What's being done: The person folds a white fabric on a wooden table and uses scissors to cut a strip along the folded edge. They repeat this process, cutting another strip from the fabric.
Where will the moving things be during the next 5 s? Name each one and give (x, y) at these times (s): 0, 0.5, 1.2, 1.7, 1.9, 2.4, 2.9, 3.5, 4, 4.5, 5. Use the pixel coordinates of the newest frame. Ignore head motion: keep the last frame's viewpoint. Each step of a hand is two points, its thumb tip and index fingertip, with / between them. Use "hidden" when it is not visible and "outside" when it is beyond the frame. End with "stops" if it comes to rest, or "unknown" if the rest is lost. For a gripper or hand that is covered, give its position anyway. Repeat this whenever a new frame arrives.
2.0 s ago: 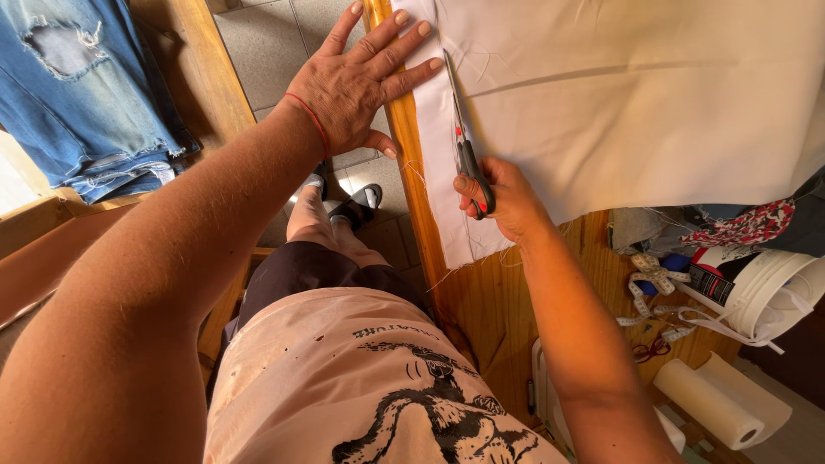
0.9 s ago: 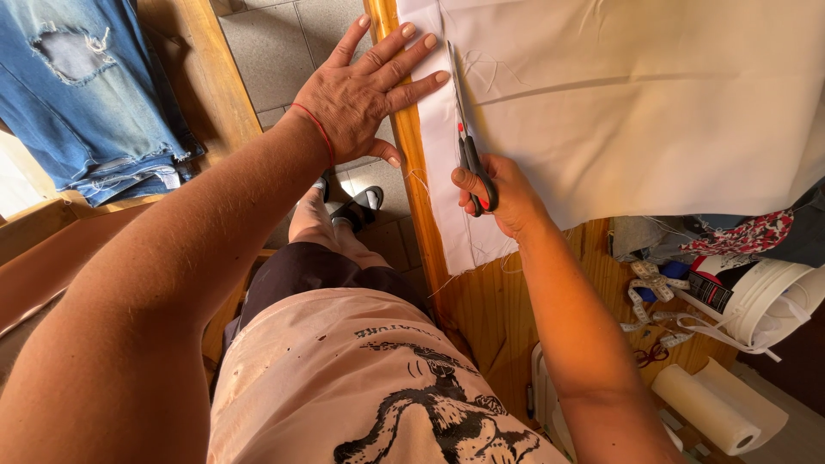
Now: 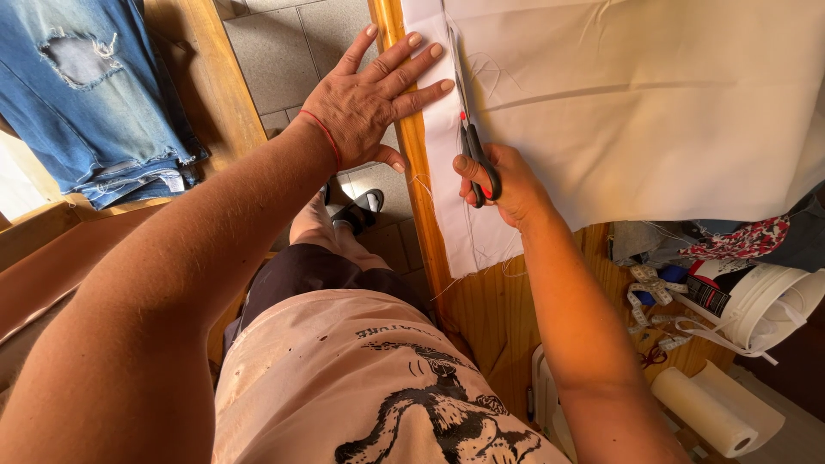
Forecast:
scissors with black and red handles: (464, 120) (463, 108) (460, 93) (459, 82) (460, 79) (458, 68) (461, 76) (457, 68) (455, 50) (452, 37) (450, 24)
right hand: (454, 158)/(466, 175) (454, 147)/(466, 167) (448, 133)/(464, 154) (447, 122)/(463, 144) (448, 119)/(461, 141) (446, 108)/(462, 131) (452, 116)/(466, 143) (444, 106)/(460, 126) (440, 83)/(456, 116) (441, 79)/(452, 97) (437, 65)/(450, 87)

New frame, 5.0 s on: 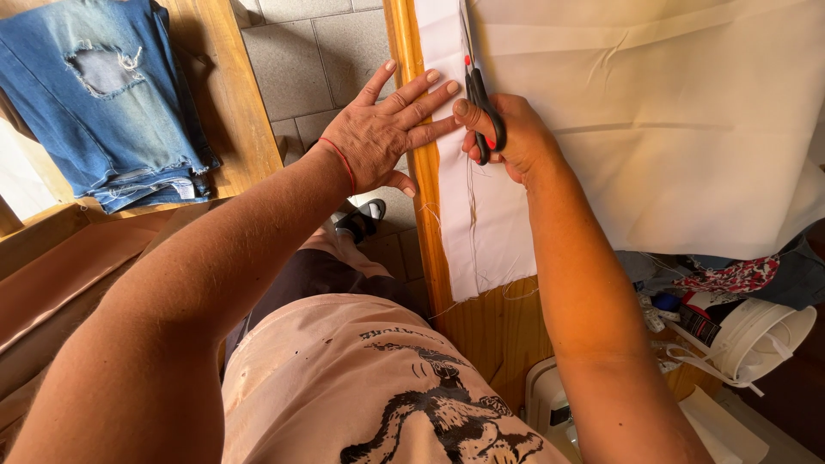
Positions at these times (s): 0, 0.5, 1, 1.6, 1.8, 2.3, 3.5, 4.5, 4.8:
scissors with black and red handles: (469, 66) (468, 53) (466, 41) (459, 24) (453, 19) (451, 2) outside (564, 26) (532, 292)
right hand: (456, 104)/(465, 122) (452, 86)/(461, 112) (449, 77)/(460, 99) (446, 55)/(454, 84) (438, 53)/(457, 83) (440, 38)/(458, 65) outside/(453, 42) (509, 79)/(526, 112) (511, 312)/(525, 328)

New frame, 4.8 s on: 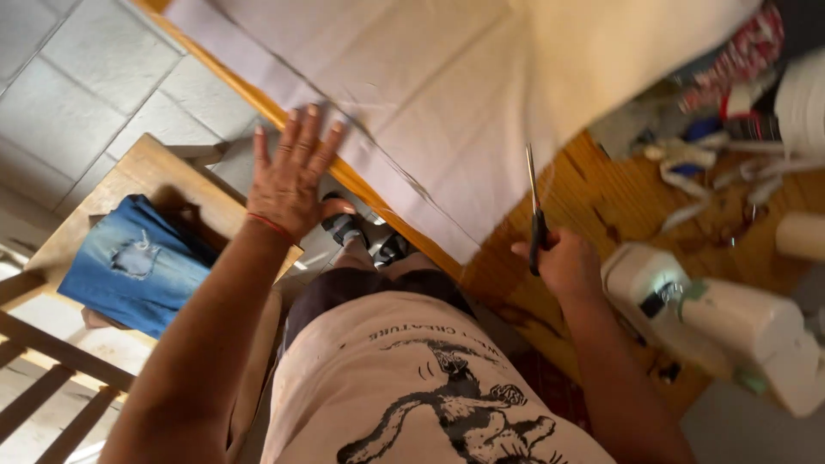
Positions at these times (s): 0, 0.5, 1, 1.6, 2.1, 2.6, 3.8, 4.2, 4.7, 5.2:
scissors with black and red handles: (535, 213) (576, 264) stops
white fabric strip: (348, 146) (348, 146) (352, 140) (343, 143) (462, 160) (566, 243) (577, 257) (491, 177) (367, 105) (348, 104)
left hand: (354, 212)/(345, 121) (365, 200)/(332, 112) (194, 13)/outside (190, 18)/outside outside (538, 128)/(545, 109) (643, 256)/(644, 259) (424, 22)/(419, 5) outside outside
right hand: (514, 245)/(544, 250) (577, 301)/(597, 302) (465, 254)/(492, 255) (449, 245)/(456, 268) (558, 290)/(567, 298) (611, 349)/(612, 353) (565, 288)/(569, 270) (572, 315)/(562, 309) (489, 229)/(500, 234) (476, 230)/(483, 236)

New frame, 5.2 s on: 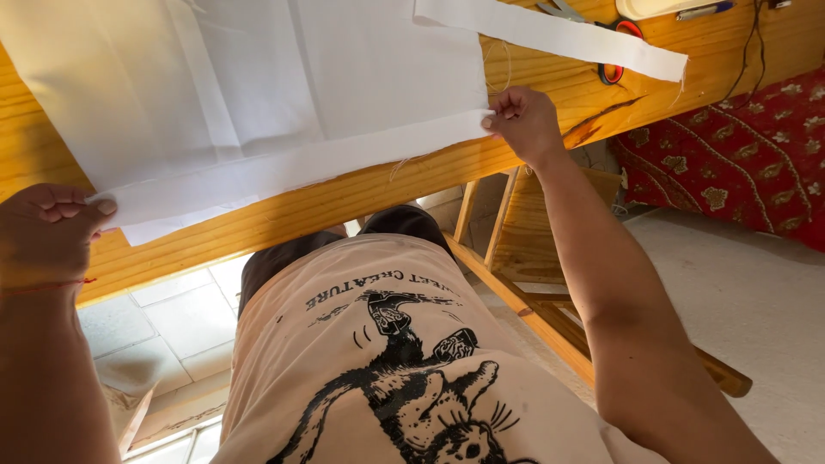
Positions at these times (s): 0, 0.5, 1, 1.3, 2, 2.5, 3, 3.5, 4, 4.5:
white fabric strip: (299, 165) (302, 168) (316, 161) (322, 162) (322, 162) (322, 161) (319, 161) (319, 163) (323, 160) (308, 167)
left hand: (113, 198)/(100, 201) (122, 206)/(102, 211) (131, 211)/(110, 215) (137, 216)/(119, 220) (141, 215)/(126, 222) (132, 218)/(125, 226) (132, 214)/(128, 225) (133, 213)/(127, 228) (137, 213)/(126, 226) (132, 218)/(117, 242)

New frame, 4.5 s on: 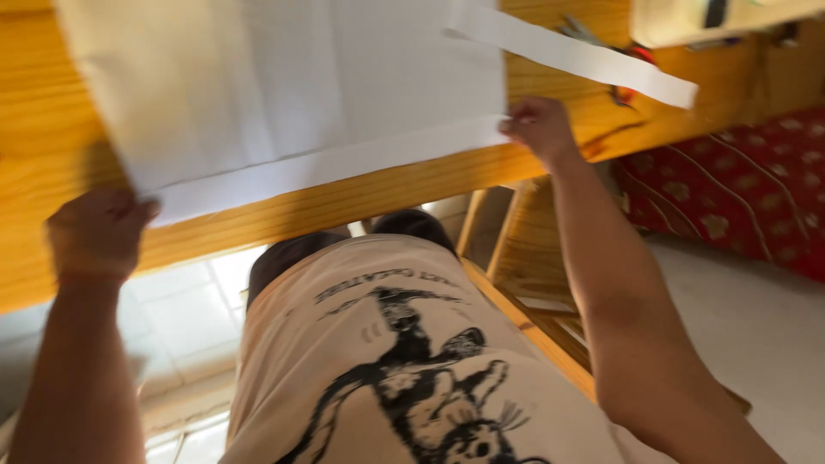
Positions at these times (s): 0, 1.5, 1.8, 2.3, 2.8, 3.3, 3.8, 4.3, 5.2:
left hand: (155, 203)/(138, 225) (147, 209)/(140, 208) (147, 208)/(167, 202) (243, 216)/(248, 196) (340, 246)/(336, 170) (337, 243)/(336, 170) (329, 236)/(316, 166) (253, 197)/(255, 165) (268, 256)/(217, 177)
right hand: (499, 125)/(509, 120) (510, 128)/(500, 129) (505, 124)/(495, 124) (435, 165)/(432, 148) (383, 228)/(380, 148) (458, 192)/(484, 121) (467, 181)/(487, 120) (456, 168)/(482, 116) (466, 187)/(485, 117)

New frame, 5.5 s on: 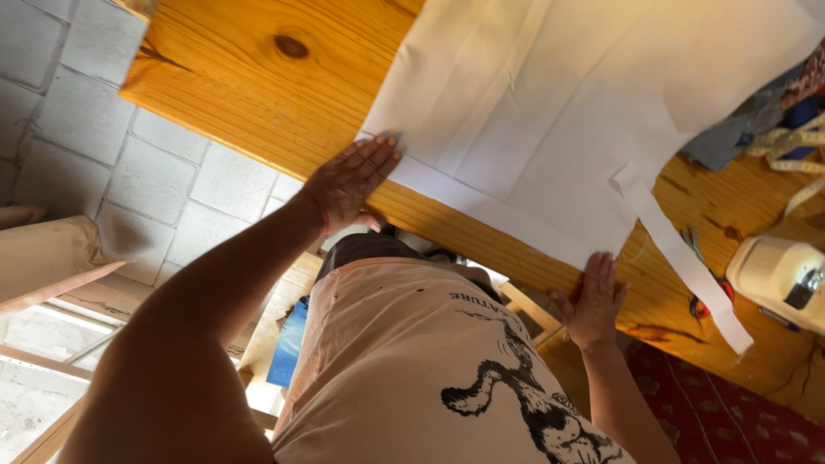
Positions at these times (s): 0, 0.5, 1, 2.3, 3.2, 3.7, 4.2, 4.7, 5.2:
white fabric strip: (681, 258) (681, 258) (681, 258) (681, 258) (681, 258) (681, 258) (681, 258) (661, 243) (699, 243)
left hand: (376, 232)/(400, 156) (374, 227)/(403, 153) (392, 227)/(387, 144) (386, 223)/(390, 137) unknown
right hand: (553, 292)/(598, 253) (548, 293)/(602, 254) (544, 294)/(603, 257) (555, 289)/(598, 251) (554, 292)/(599, 252) (552, 296)/(597, 254) (552, 305)/(594, 255) (690, 283)/(710, 268) (762, 241)/(761, 239)

